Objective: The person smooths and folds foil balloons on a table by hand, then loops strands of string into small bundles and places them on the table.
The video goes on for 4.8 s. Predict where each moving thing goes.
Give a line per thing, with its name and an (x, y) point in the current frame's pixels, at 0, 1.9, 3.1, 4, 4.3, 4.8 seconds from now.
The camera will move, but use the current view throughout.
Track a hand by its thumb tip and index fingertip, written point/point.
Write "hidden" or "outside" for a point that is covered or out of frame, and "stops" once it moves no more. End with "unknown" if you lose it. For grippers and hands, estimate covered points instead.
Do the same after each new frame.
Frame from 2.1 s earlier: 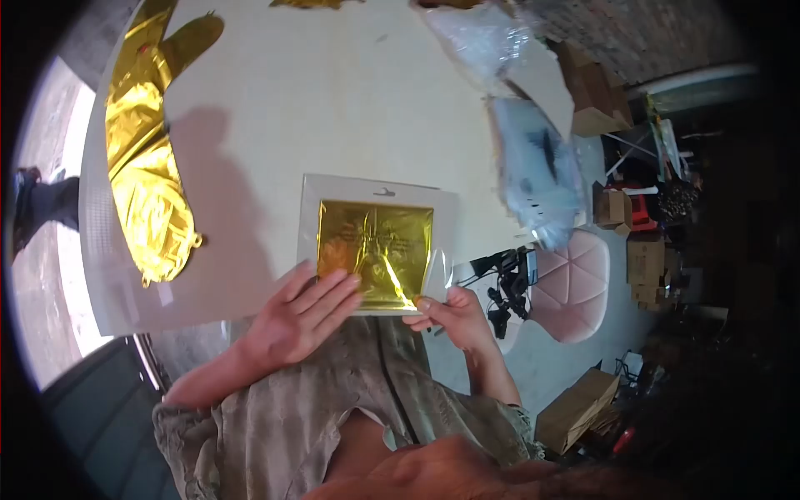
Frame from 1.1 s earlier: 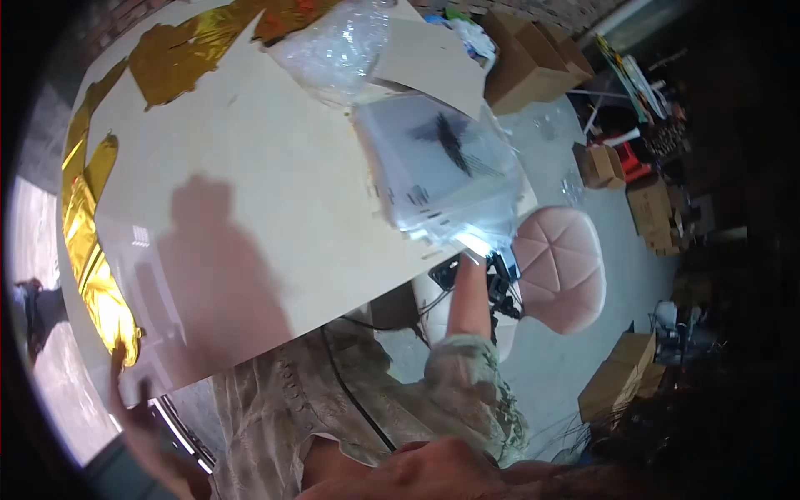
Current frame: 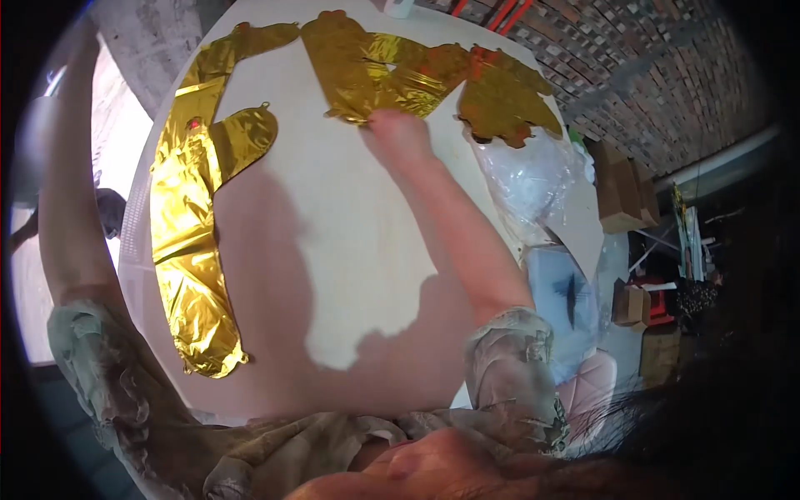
gold foil letter A balloon: (375, 75) (532, 58) (392, 307) (389, 305) (379, 309) (390, 298)
left hand: outside (336, 38)/(341, 55) (351, 247)/(371, 202) (330, 314)/(346, 261) (326, 312)/(339, 258) (395, 213)/(406, 182)

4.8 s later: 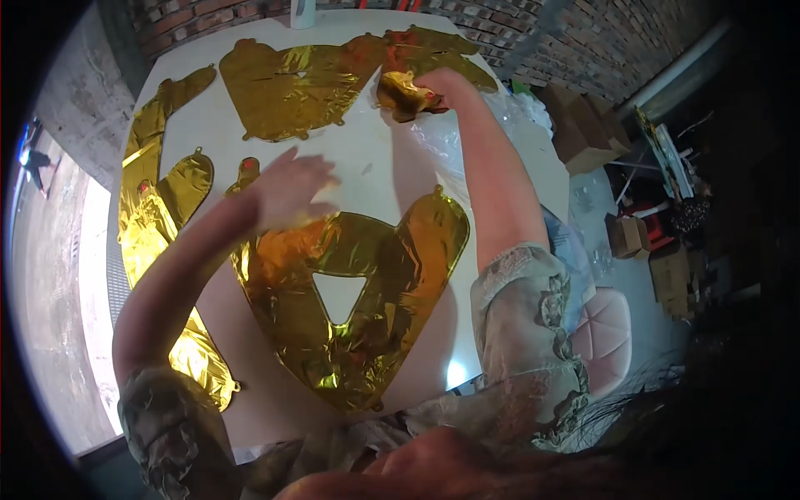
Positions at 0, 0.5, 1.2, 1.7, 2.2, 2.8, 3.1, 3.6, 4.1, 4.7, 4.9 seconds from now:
gold foil letter balloon with short arms: (425, 72) (421, 66) (504, 24) (643, 56) (547, 287) (476, 337) (444, 341) (334, 329) (337, 320) (331, 344) (327, 346)
left hand: (329, 210)/(334, 179) (402, 113)/(395, 73) (405, 127)/(388, 102) (429, 124)/(409, 87) (515, 310)/(512, 302) (439, 385)/(424, 335) (392, 436)/(371, 387) (323, 391)/(281, 346) (284, 384)/(275, 355) (302, 410)/(294, 392) (305, 410)/(300, 394)
right hand: (409, 83)/(416, 87) (407, 77)/(418, 83) outside (704, 44)/(702, 44) (510, 376)/(510, 354) (495, 239)/(492, 224) (495, 203)/(493, 182) (324, 209)/(319, 177) (341, 338)/(333, 297) (339, 346)/(336, 304) (336, 350)/(333, 308)

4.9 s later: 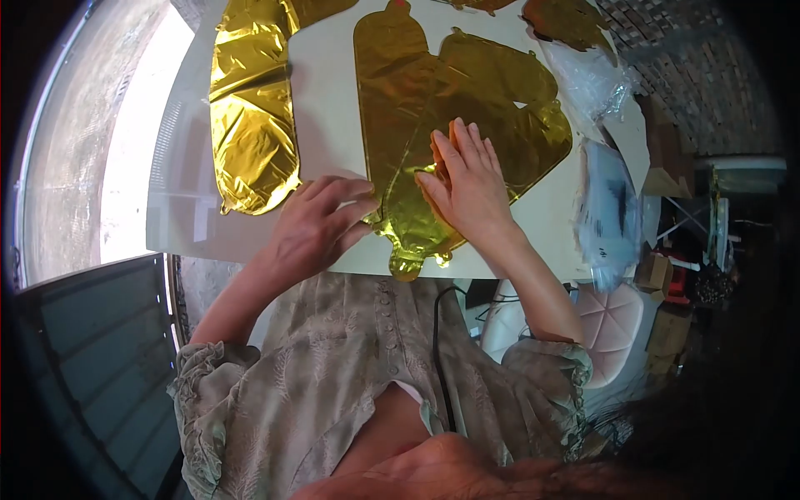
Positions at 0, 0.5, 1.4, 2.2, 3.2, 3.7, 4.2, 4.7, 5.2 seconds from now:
gold foil letter balloon with short arms: (456, 137) (465, 127) stops
long gold foil letter balloon: (254, 87) (254, 87) (254, 79) (257, 83) (257, 80) (255, 73) (268, 39) outside outside
left hand: (364, 228)/(373, 202) (366, 242)/(376, 215) (238, 227)/(226, 195) (233, 223)/(223, 199) (236, 201)/(210, 169) (261, 222)/(244, 185) (257, 172)/(250, 161) (259, 38)/(258, 20) (259, 53)/(261, 27)
right hand: (424, 177)/(441, 133) (431, 163)/(451, 121) (282, 200)/(266, 188) (269, 152)/(268, 137) (256, 179)/(261, 174) (254, 142)/(259, 151) (238, 40)/(248, 39) unknown

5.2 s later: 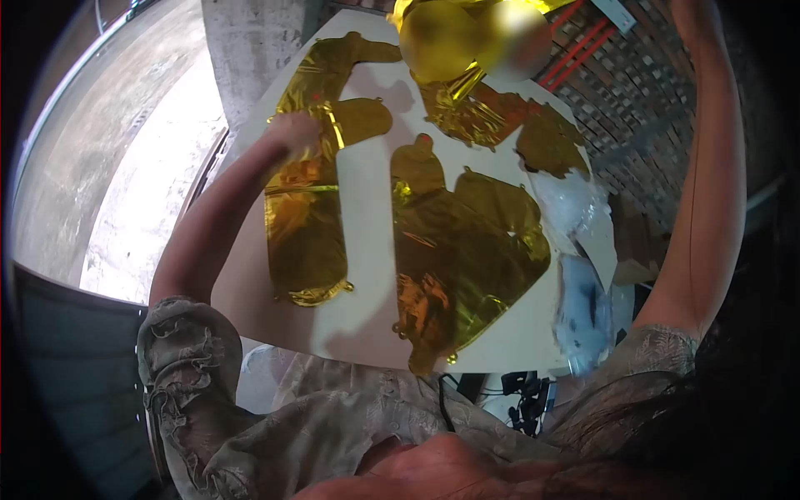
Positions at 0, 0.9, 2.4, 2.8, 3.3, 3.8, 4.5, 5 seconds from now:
long gold foil letter balloon: (462, 35) (643, 203) (472, 249) (472, 251) (470, 256) (468, 260) (479, 252) (472, 255)
left hand: (311, 158)/(312, 133) (548, 124)/(559, 118) (465, 173)/(448, 159) (465, 171)/(453, 155) (465, 169)/(460, 154) (384, 267)/(383, 248) (396, 214)/(380, 186) (397, 201)/(392, 193)

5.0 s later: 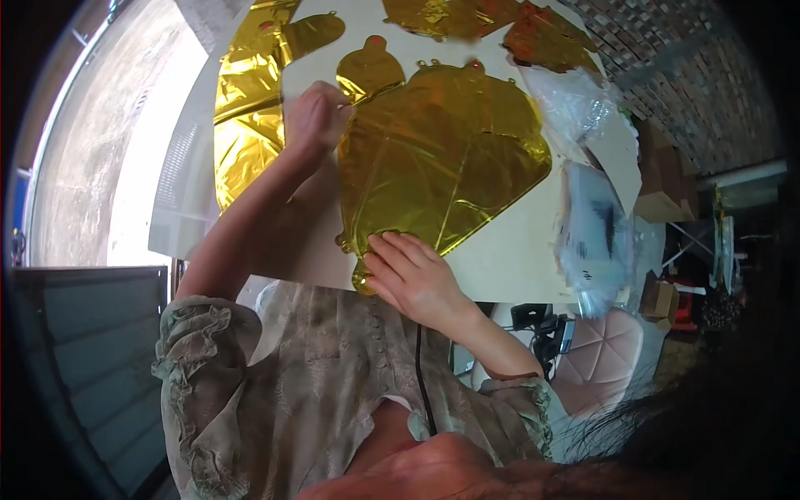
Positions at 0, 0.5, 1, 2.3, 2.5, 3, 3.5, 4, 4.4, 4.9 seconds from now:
gold foil letter A balloon: (369, 100) (370, 93) (433, 106) hidden hidden hidden hidden hidden hidden hidden
long gold foil letter balloon: (431, 156) (433, 156) (447, 172) (430, 162) (430, 161) (449, 161) (450, 162) (444, 161) (447, 157) (436, 158)
left hand: (350, 109)/(345, 102) (350, 75)/(326, 71) (418, 108)/(432, 92) (406, 174)/(430, 140) (407, 174)/(431, 141) (416, 157)/(441, 121) (433, 145)/(454, 118) (428, 144)/(452, 120) (427, 148)/(450, 127) (423, 137)/(442, 113)

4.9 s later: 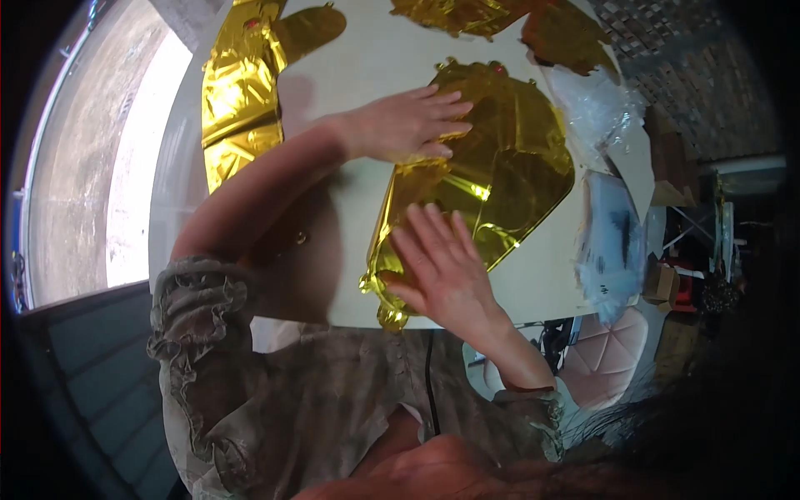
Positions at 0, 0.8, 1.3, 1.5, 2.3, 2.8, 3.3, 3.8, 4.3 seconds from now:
long gold foil letter balloon: (462, 181) (451, 187) (462, 188) (466, 191) (473, 198) (458, 198) (454, 192) (451, 189) (441, 195)
right hand: (393, 285)/(402, 230) (391, 280)/(389, 228) (379, 293)/(372, 246) (376, 305)/(373, 256) (566, 163)/(574, 157) (547, 130)/(553, 125) (522, 91)/(526, 92) (517, 128)/(518, 107) (488, 146)/(500, 115)

